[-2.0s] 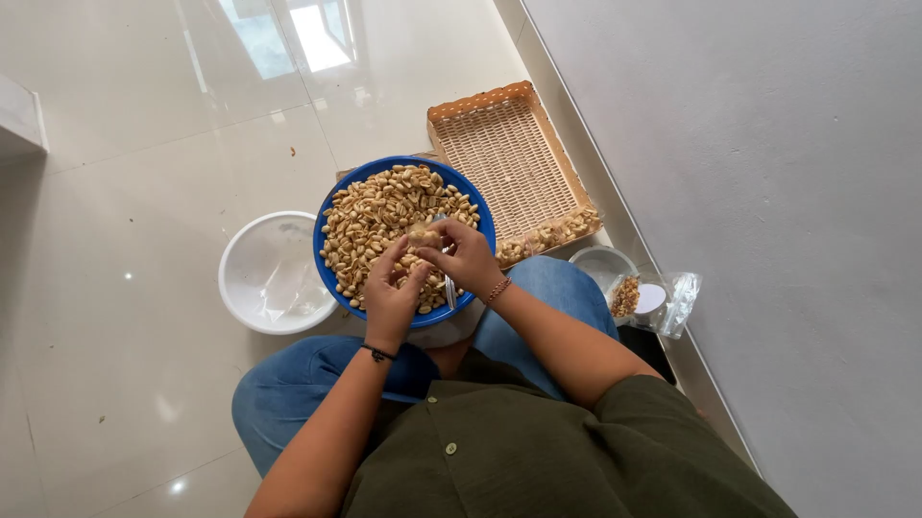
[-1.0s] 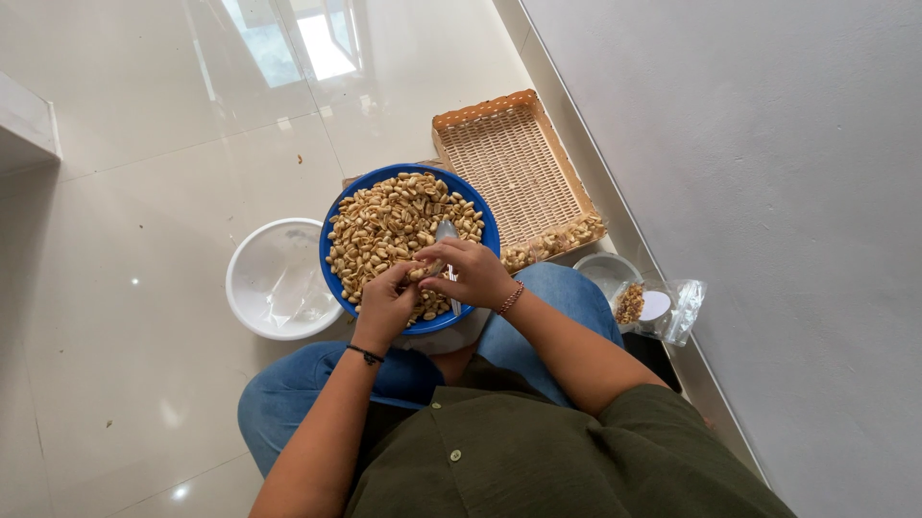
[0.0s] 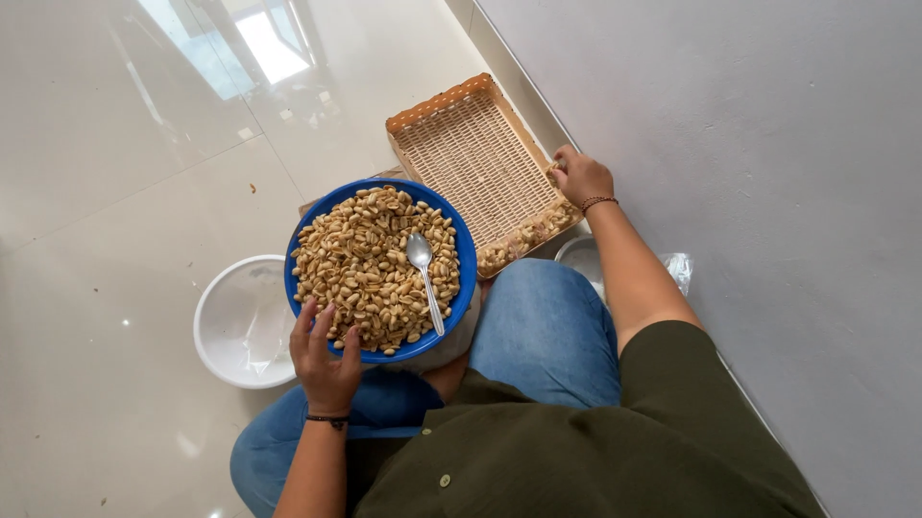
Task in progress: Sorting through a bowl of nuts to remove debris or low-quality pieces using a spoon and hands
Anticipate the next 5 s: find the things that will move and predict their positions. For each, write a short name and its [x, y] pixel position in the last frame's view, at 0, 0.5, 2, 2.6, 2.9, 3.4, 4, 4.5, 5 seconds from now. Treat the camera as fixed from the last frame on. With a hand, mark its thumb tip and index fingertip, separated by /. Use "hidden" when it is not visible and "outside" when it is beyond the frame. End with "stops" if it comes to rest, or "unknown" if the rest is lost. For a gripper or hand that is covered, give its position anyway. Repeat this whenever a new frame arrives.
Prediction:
small clear plastic packet: [555, 177] [554, 191] hidden [555, 198] stops
small clear plastic packet: hidden hidden hidden [271, 322] [232, 311] [331, 263] [386, 293] [392, 305] [388, 308]
left hand: [354, 325]/[333, 305] [357, 323]/[342, 303] [337, 327]/[312, 302] [270, 339]/[268, 331] [226, 325]/[225, 323] [338, 285]/[337, 282] [405, 303]/[386, 271] [406, 305]/[391, 278] [399, 303]/[386, 286]
right hand: [554, 173]/[558, 161] [553, 188]/[558, 176] [532, 164]/[541, 148] [485, 216]/[482, 207] [490, 211]/[487, 204] [381, 283]/[365, 262] [399, 280]/[405, 286] [394, 292]/[409, 301] [396, 290]/[402, 302]

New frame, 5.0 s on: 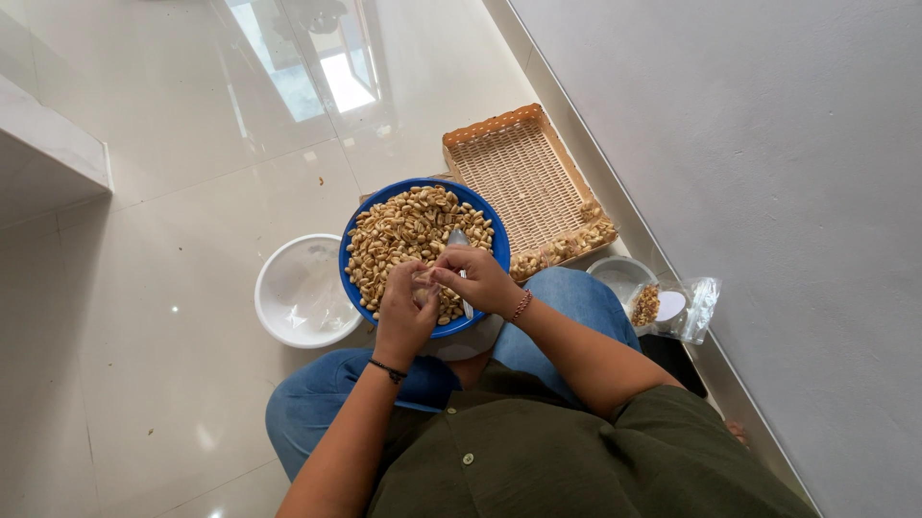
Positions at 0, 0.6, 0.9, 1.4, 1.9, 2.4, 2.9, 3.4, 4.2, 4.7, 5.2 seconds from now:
metal spoon: [462, 272] [462, 272] [462, 272] [462, 272] [452, 279] [492, 233] [480, 247] [498, 234] [477, 232] [484, 229] [478, 252]
small clear plastic packet: [424, 286] [430, 281] [434, 284] [427, 274] [406, 276] [402, 281] [403, 285] [398, 267] [422, 257] [397, 258] [395, 272]
left hand: [434, 284]/[424, 267] [434, 289]/[422, 268] [440, 294]/[427, 263] [437, 281]/[422, 271] [428, 271]/[409, 258] [423, 278]/[405, 268] [424, 280]/[408, 275] [419, 265]/[401, 260] [432, 264]/[415, 248] [417, 262]/[398, 248] [415, 271]/[394, 259]
right hand: [434, 268]/[437, 282] [436, 279]/[441, 276] [440, 286]/[444, 288] [448, 282]/[434, 273] [473, 324]/[450, 321] [506, 223]/[498, 226] [491, 232]/[478, 244] [524, 213]/[508, 228] [488, 211]/[477, 228] [510, 240]/[495, 241] [497, 232]/[490, 248]

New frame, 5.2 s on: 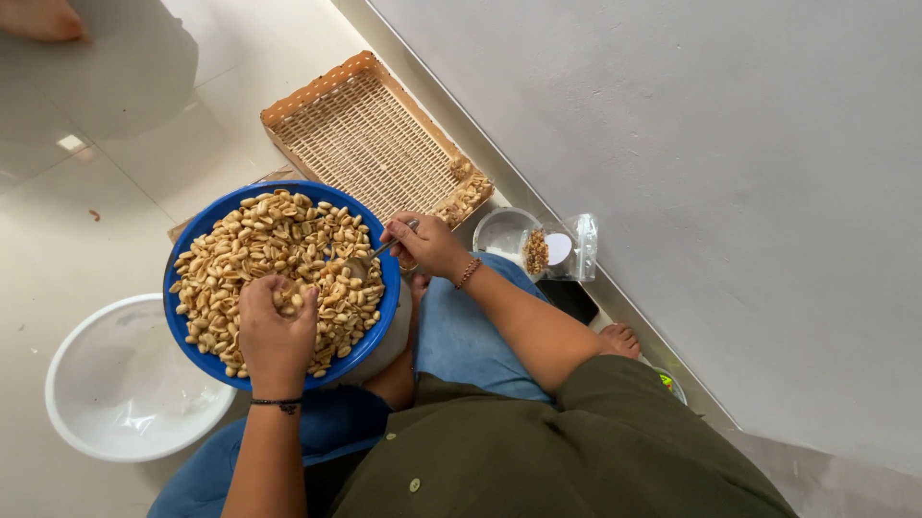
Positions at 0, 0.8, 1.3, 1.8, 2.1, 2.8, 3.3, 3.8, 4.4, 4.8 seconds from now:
metal spoon: [377, 250] [365, 250] [367, 272] [373, 249] [381, 226] [369, 250] [375, 221] [350, 289] stops
small clear plastic packet: [290, 299] [321, 291] [323, 294] [315, 292] [309, 287] [314, 280] [308, 286] [308, 284] [328, 286] [332, 292]
left hand: [313, 291]/[283, 286] [334, 289]/[310, 278] [333, 284]/[316, 281] [329, 288]/[308, 279] [324, 284]/[299, 277] [325, 282]/[298, 269] [323, 284]/[306, 270] [329, 287]/[317, 269] [320, 281]/[334, 268] [324, 283]/[328, 275]
right hand: [391, 221]/[388, 240] [394, 213]/[384, 231] [384, 255]/[383, 273] [387, 218]/[382, 235] [406, 193]/[394, 207] [397, 225]/[381, 240] [410, 189]/[398, 205] [391, 348]/[360, 314] [341, 284]/[339, 273] [338, 280]/[340, 275]

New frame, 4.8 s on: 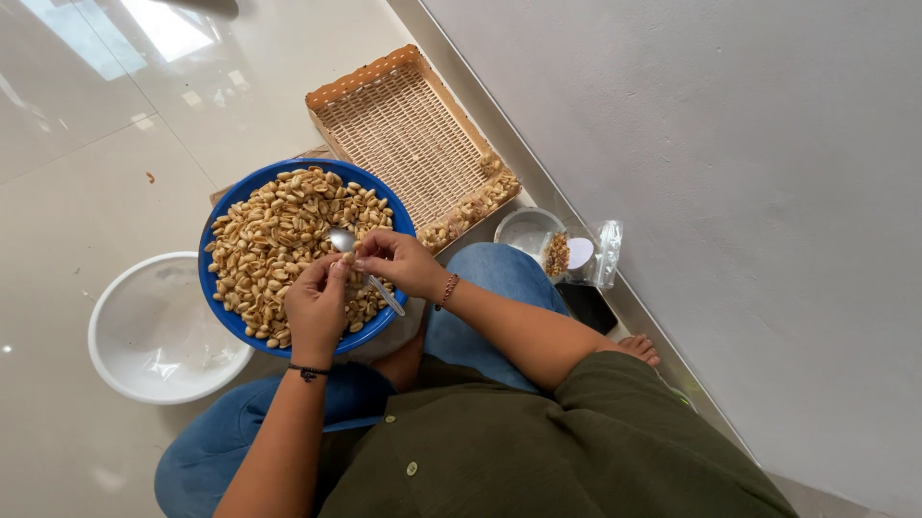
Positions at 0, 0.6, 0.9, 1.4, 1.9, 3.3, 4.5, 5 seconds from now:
small clear plastic packet: [350, 273] [349, 278] [347, 276] [352, 280] [355, 285] [476, 145] [477, 167] [476, 167]
left hand: [343, 264]/[348, 257] [340, 268]/[341, 268] [333, 264]/[344, 268] [343, 272]/[346, 266] [346, 273]/[344, 270] [283, 299]/[271, 283] [298, 298]/[289, 284] [297, 298]/[290, 284]
right hand: [357, 263]/[359, 259] [354, 261]/[355, 257] [352, 263]/[350, 259] [355, 268]/[352, 255] [354, 270]/[354, 265] [490, 144]/[491, 148] [489, 163]/[490, 161] [489, 168]/[491, 162]

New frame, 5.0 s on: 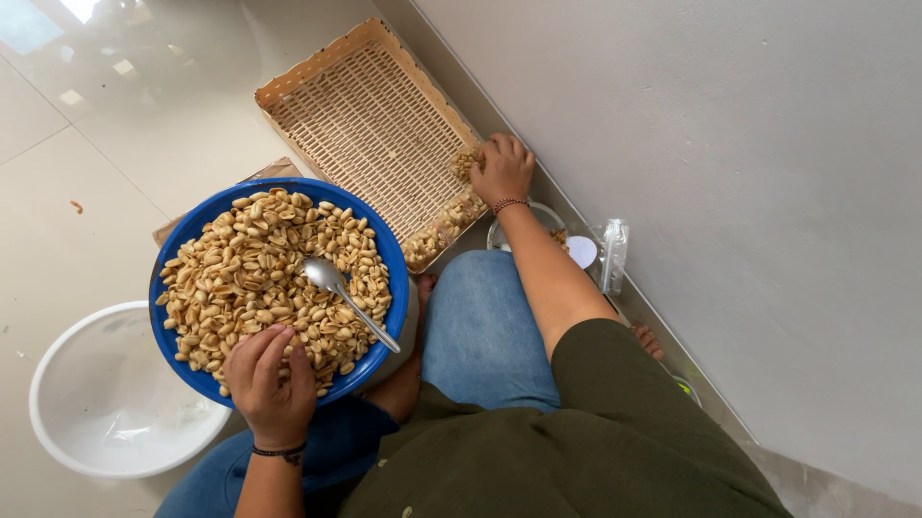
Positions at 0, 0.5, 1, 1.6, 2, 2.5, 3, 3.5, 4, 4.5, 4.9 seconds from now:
small clear plastic packet: hidden hidden hidden hidden hidden hidden hidden [130, 377] [103, 379] [252, 350] [356, 341]
left hand: [297, 341]/[289, 329] [303, 344]/[302, 337] [80, 395]/[52, 393] [192, 369]/[162, 359] [164, 367]/[169, 364] [168, 368]/[165, 374] [135, 383]/[127, 357] [130, 365]/[128, 373] [94, 390]/[101, 372] [244, 344]/[255, 348] [350, 354]/[348, 343]
right hand: [479, 165]/[481, 159] [486, 154]/[484, 160] [433, 265]/[441, 264] [428, 269]/[434, 268] [426, 271]/[430, 270] [426, 270]/[429, 268] [428, 264]/[431, 266] [429, 266]/[432, 267] [429, 264]/[432, 266] [395, 289]/[382, 274] [369, 329]/[369, 328]

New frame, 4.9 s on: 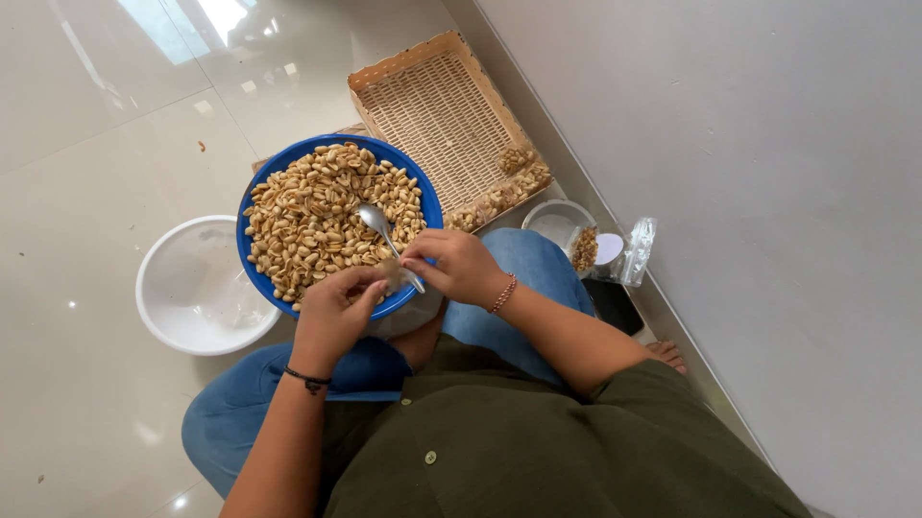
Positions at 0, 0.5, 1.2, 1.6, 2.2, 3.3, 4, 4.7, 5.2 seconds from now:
left hand: [384, 289]/[385, 280] [394, 287]/[395, 278] [389, 279]/[369, 251] [388, 277]/[392, 278] [376, 274]/[375, 278] [395, 274]/[388, 261] [397, 268]/[392, 265] [379, 261]/[372, 274] [404, 282]/[367, 222]
right hand: [405, 264]/[405, 265] [403, 263]/[424, 271] [398, 274]/[412, 285] [395, 280]/[411, 282] [388, 278]/[399, 256] [399, 281]/[407, 281] [399, 261]/[414, 256] [396, 264]/[390, 257] [396, 264]/[391, 260]

